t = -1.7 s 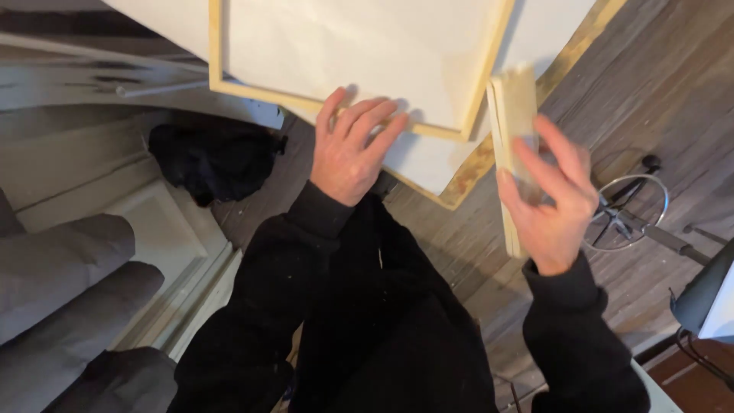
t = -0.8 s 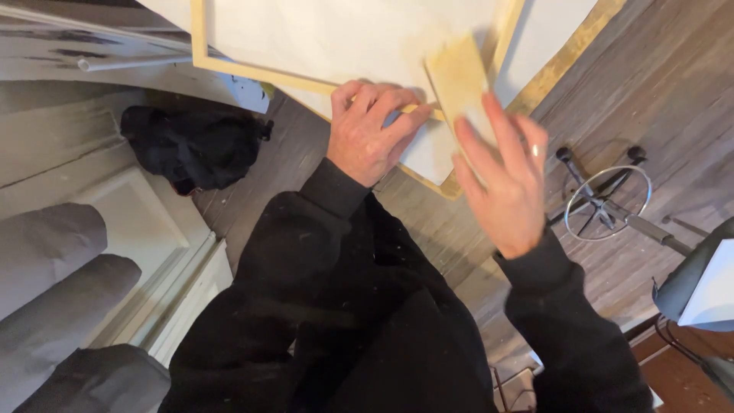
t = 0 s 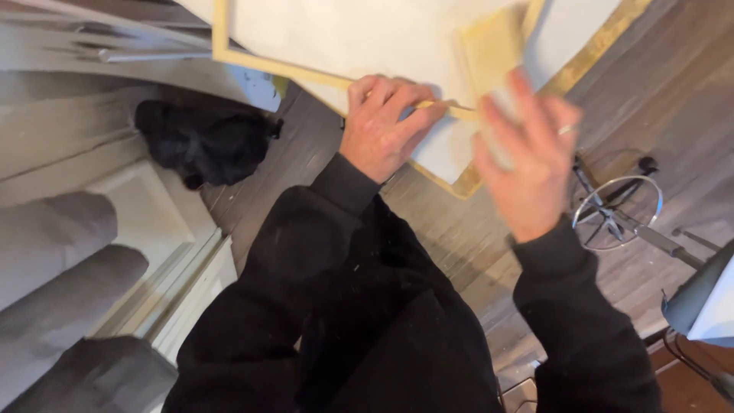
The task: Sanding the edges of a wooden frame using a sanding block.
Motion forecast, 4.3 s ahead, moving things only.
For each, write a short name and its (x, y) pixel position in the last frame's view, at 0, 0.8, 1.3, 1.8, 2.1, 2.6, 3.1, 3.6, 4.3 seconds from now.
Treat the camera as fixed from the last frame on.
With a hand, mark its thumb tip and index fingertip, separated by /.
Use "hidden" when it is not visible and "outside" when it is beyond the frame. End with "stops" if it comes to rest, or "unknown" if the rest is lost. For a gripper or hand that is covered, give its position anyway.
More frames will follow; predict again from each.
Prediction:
rectangular light wooden frame: (367, 29) (380, 15) (378, 5) (376, 3) outside outside outside outside outside
long yellow sanding block: (505, 101) (540, 100) (521, 133) (492, 123) (489, 128) (518, 103) (537, 112) (527, 125) (518, 97)
right hand: (488, 139)/(489, 103) (507, 134)/(510, 99) (496, 151)/(496, 123) (480, 147)/(479, 113) (483, 150)/(480, 121) (496, 136)/(502, 109) (505, 141)/(508, 110) (497, 148)/(502, 123) (489, 126)/(501, 98)

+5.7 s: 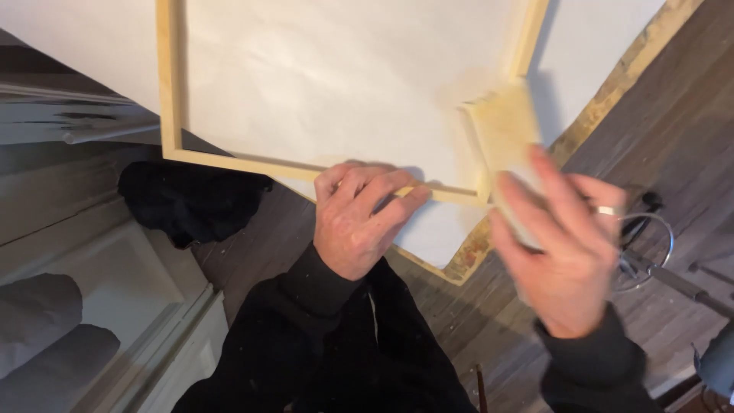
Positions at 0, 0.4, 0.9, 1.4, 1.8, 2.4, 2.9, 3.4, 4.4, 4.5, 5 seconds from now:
rectangular light wooden frame: (347, 63) (339, 56) (339, 66) (338, 65) (328, 57) (340, 20) outside outside (342, 82) (342, 89) (350, 96)
long yellow sanding block: (525, 193) (494, 217) (498, 192) (625, 285) (583, 338) (561, 328) (561, 338) (568, 334) (586, 284) (585, 279) (541, 225)
left hand: (423, 200)/(426, 193) (422, 195)/(425, 190) (416, 195)/(420, 189) (409, 199)/(413, 187) (426, 245)/(434, 229) (449, 234)/(466, 183) (451, 227)/(458, 189) (516, 6)/outside (440, 229)/(476, 211) (446, 227)/(478, 209) (425, 199)/(439, 187)
right hand: (496, 224)/(498, 196) (476, 238)/(477, 210) (485, 220)/(481, 194) (586, 309)/(611, 284) (564, 351)/(587, 329) (542, 345)/(565, 322) (542, 350)/(568, 329) (547, 349)/(577, 331) (618, 304)/(603, 246) (622, 295)/(598, 236) (522, 260)/(535, 238)

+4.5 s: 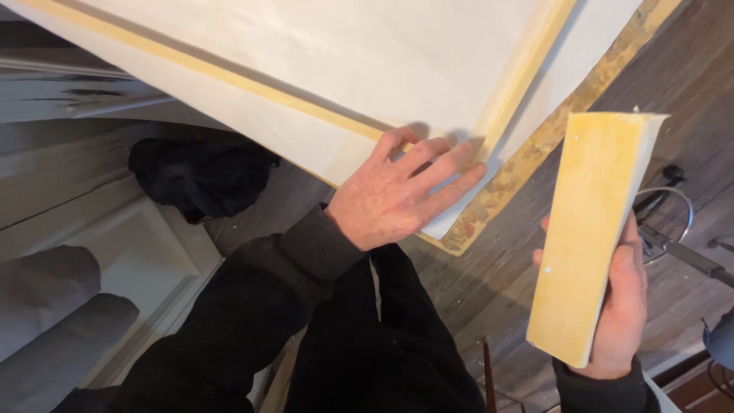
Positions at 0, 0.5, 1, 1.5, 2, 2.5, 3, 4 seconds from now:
rectangular light wooden frame: (344, 34) (353, 42) (342, 43) (333, 31) (340, 24) (341, 31) (341, 17) (339, 21)
long yellow sanding block: (587, 235) (544, 177) (548, 162) (532, 182) (496, 186) (514, 165) (554, 161) (503, 178)
left hand: (447, 181)/(480, 161) (426, 149)/(439, 135) (428, 155)/(437, 136) (427, 155)/(418, 156) (430, 158)/(423, 157) (432, 156)/(425, 158) (429, 157)/(423, 157) (432, 160)/(429, 156)
right hand: (624, 249)/(606, 192) (523, 215)/(537, 189) (512, 190)/(514, 172) (497, 208)/(500, 186) (482, 208)/(478, 182) (498, 195)/(496, 165) (515, 196)/(516, 169) (490, 203)/(486, 172)

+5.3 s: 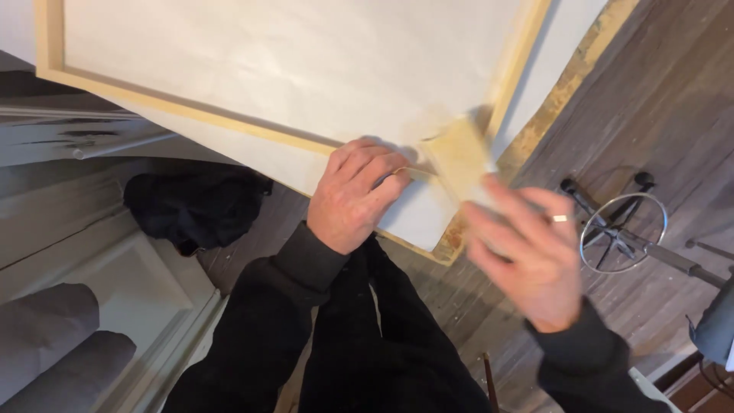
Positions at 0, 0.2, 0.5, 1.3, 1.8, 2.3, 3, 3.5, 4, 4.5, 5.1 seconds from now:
rectangular light wooden frame: (310, 48) (319, 65) (316, 63) (317, 61) (314, 53) (310, 65) (290, 32) (303, 38) (299, 30) (287, 29) (296, 31)
long yellow sanding block: (487, 209) (474, 188) (476, 182) (514, 182) (476, 212) (479, 178) (491, 214) (482, 187) (498, 184) (486, 201) (501, 200)
left hand: (410, 185)/(408, 179) (409, 185)/(407, 179) (408, 184)/(404, 178) (404, 183)/(400, 182) (406, 183)/(402, 179) (402, 182)/(399, 178) (399, 186)/(397, 178) (399, 181)/(395, 179) stops
right hand: (473, 226)/(467, 208) (468, 210)/(462, 184) (467, 213)/(461, 184) (488, 208)/(485, 186) (467, 233)/(460, 208) (468, 207)/(464, 179) (484, 229)/(470, 228) (471, 214)/(465, 188) (469, 210)/(469, 187) (459, 222)/(463, 200) (473, 221)/(471, 197)

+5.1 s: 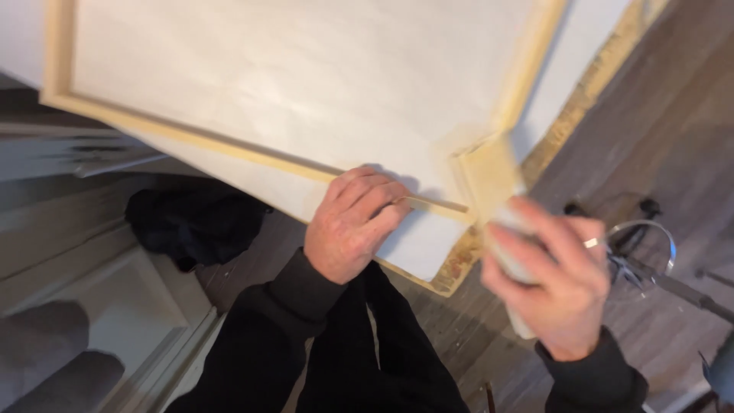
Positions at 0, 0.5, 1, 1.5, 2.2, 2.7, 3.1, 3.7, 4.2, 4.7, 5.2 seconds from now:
rectangular light wooden frame: (307, 63) (304, 56) (306, 76) (310, 74) (302, 73) (316, 77) (300, 74) (296, 82) (297, 64) (322, 21) (358, 82)
long yellow sanding block: (510, 232) (489, 243) (483, 229) (506, 218) (480, 234) (517, 211) (482, 234) (636, 324) (564, 354) stops
left hand: (408, 208)/(403, 203) (406, 212)/(403, 208) (408, 218)/(405, 210) (405, 218)/(402, 210) (408, 219)/(403, 212) (411, 215)/(409, 206) (408, 214)/(404, 207) (401, 237)/(406, 222) (446, 266)/(464, 227) (499, 111)/(512, 59) (336, 223)/(346, 209)
right hand: (482, 251)/(480, 228) (471, 263)/(466, 239) (473, 250)/(466, 224) (478, 246)/(473, 223) (471, 252)/(461, 239) (491, 241)/(491, 221) (474, 255)/(463, 242) (617, 355)/(645, 328) (551, 372)/(575, 346) (548, 383)/(576, 360) (552, 375)/(582, 348)

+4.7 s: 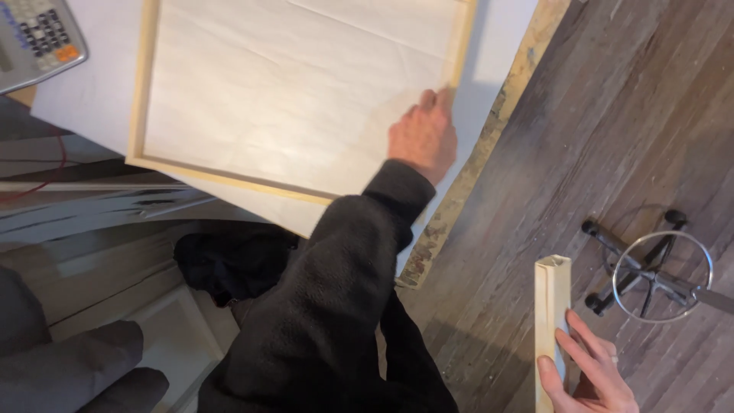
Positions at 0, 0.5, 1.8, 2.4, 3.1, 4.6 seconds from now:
rectangular light wooden frame: (298, 86) (325, 122) (319, 161) (323, 159) (312, 153) (318, 139)
long yellow sanding block: (553, 342) (546, 334) (453, 213) (451, 208) (437, 233) (460, 232)
left hand: (443, 129)/(444, 90) (323, 230)/(330, 219) (388, 231)/(385, 227) (390, 234)/(388, 225) (385, 235)/(384, 224) (388, 235)/(385, 230)
right hand: (541, 364)/(561, 338) (537, 352)/(557, 320) (439, 240)/(432, 223) (442, 227)/(435, 208) (433, 252)/(422, 235) (446, 251)/(435, 244)

